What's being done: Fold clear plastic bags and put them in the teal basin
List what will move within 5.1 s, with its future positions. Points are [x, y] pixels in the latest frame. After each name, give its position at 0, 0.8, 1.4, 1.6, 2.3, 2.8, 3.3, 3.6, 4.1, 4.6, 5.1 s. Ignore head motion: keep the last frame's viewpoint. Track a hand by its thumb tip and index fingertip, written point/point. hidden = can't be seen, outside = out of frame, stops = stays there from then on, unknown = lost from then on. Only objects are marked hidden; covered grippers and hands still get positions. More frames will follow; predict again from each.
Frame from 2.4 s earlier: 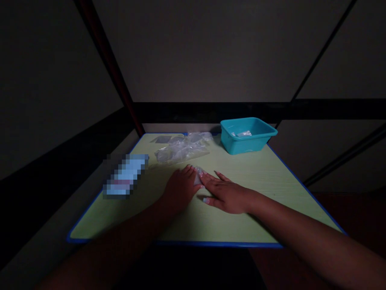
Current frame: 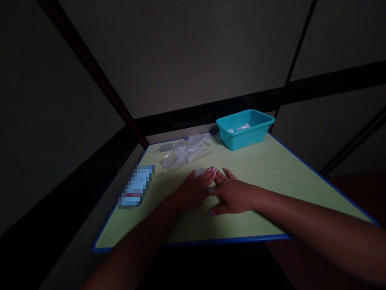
left hand: [212, 190]/[217, 174] [204, 178]/[205, 166] [203, 181]/[207, 170] [199, 176]/[201, 166] [187, 173]/[190, 161] [201, 180]/[202, 169] [204, 187]/[209, 178] [196, 179]/[198, 170] [193, 177]/[197, 167] [191, 177]/[196, 168] [198, 182]/[201, 173]

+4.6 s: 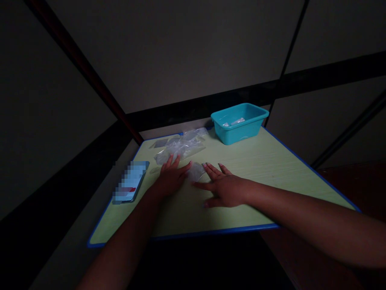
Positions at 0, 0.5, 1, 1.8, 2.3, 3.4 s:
left hand: [186, 172]/[191, 164] [193, 177]/[196, 168] [192, 175]/[196, 170] [185, 165]/[196, 165] [185, 166]/[196, 166] [195, 165]/[197, 171]
right hand: [204, 208]/[193, 184] [205, 208]/[194, 183] [205, 208]/[194, 183] [204, 199]/[197, 186] [203, 202]/[192, 183] [201, 169]/[208, 167]

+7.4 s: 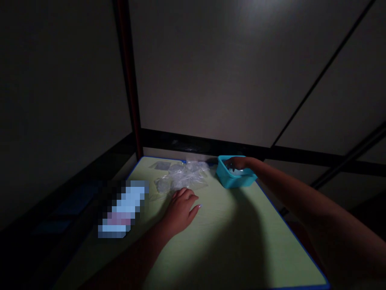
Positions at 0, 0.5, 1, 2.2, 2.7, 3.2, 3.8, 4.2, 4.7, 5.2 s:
clear plastic bag: hidden [184, 180] [184, 180] [197, 197] [210, 212] [205, 211] [204, 214] [207, 213] [204, 210] [198, 202]
left hand: [198, 206]/[201, 201] [190, 196]/[190, 186] [187, 198]/[189, 191] [167, 175]/[188, 174] [196, 198]/[195, 194] [192, 190]/[188, 196] [200, 203]/[199, 198] [200, 204]/[200, 198] [198, 206]/[197, 202] [188, 189]/[192, 185]
right hand: [231, 170]/[224, 169] [230, 158]/[222, 157] [211, 206]/[204, 203] [212, 208]/[211, 209] [216, 201]/[214, 206] [212, 206]/[215, 211] [212, 208]/[216, 217] [215, 198]/[212, 208] stops

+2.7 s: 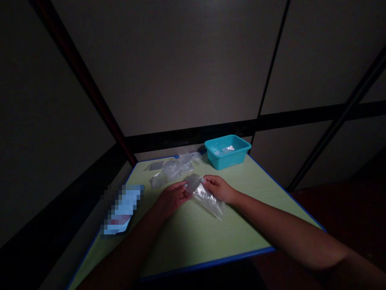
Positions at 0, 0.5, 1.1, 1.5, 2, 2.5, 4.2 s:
clear plastic bag: [204, 195] [198, 195] [197, 198] [200, 196] [196, 195] [191, 189] [193, 196]
left hand: [187, 186]/[186, 182] [180, 179]/[178, 185] [188, 188]/[189, 185] [187, 189]/[188, 184] [184, 192]/[184, 188] [175, 179]/[178, 175] [164, 177]/[171, 181]
right hand: [201, 183]/[205, 188] [199, 188]/[206, 192] [198, 190]/[208, 198] [201, 181]/[204, 191] [200, 182]/[202, 192] [201, 181]/[203, 190] [206, 184]/[207, 188]

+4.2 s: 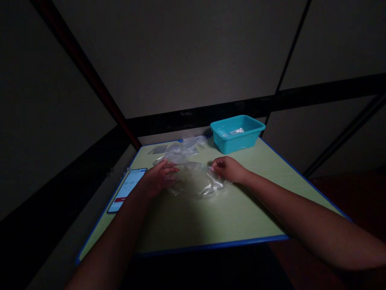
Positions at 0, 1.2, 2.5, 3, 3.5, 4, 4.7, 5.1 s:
clear plastic bag: [197, 180] [201, 178] [200, 186] [196, 197] [189, 188] [198, 185] [193, 196] [194, 194]
left hand: [166, 160]/[174, 163] [176, 167]/[173, 168] [193, 186]/[189, 176] [197, 186]/[195, 177] [183, 169]/[175, 171] [185, 172]/[178, 172] [186, 180]/[188, 178] [176, 169]/[174, 167]
right hand: [211, 168]/[212, 172] [218, 165]/[216, 166] [211, 172]/[208, 169] [205, 186]/[196, 178] [202, 175]/[201, 178] [208, 159]/[213, 164] [208, 168]/[211, 170] [214, 168]/[216, 170]

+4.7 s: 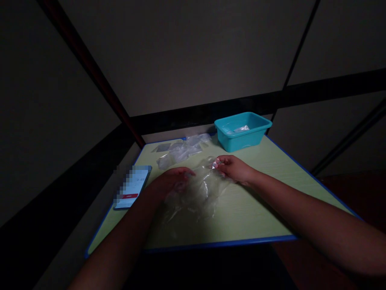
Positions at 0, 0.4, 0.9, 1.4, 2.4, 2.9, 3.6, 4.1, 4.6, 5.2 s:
clear plastic bag: [197, 193] [198, 192] [199, 188] [200, 186] [202, 194] [202, 192] [201, 192] [202, 197] [203, 195] [203, 193]
left hand: [190, 177]/[192, 175] [180, 167]/[177, 164] [175, 164]/[175, 157] [180, 164]/[179, 159] [203, 199]/[196, 170] [208, 198]/[207, 175] [188, 180]/[173, 169] [214, 196]/[211, 171] [202, 194]/[192, 166] [199, 189]/[195, 169]
right hand: [212, 166]/[215, 168] [218, 166]/[220, 168] [221, 163]/[219, 164] [226, 162]/[225, 163] [206, 193]/[201, 169] [208, 192]/[204, 170] [209, 193]/[203, 169] [208, 205]/[200, 176] [213, 194]/[208, 168] [210, 189]/[202, 171]

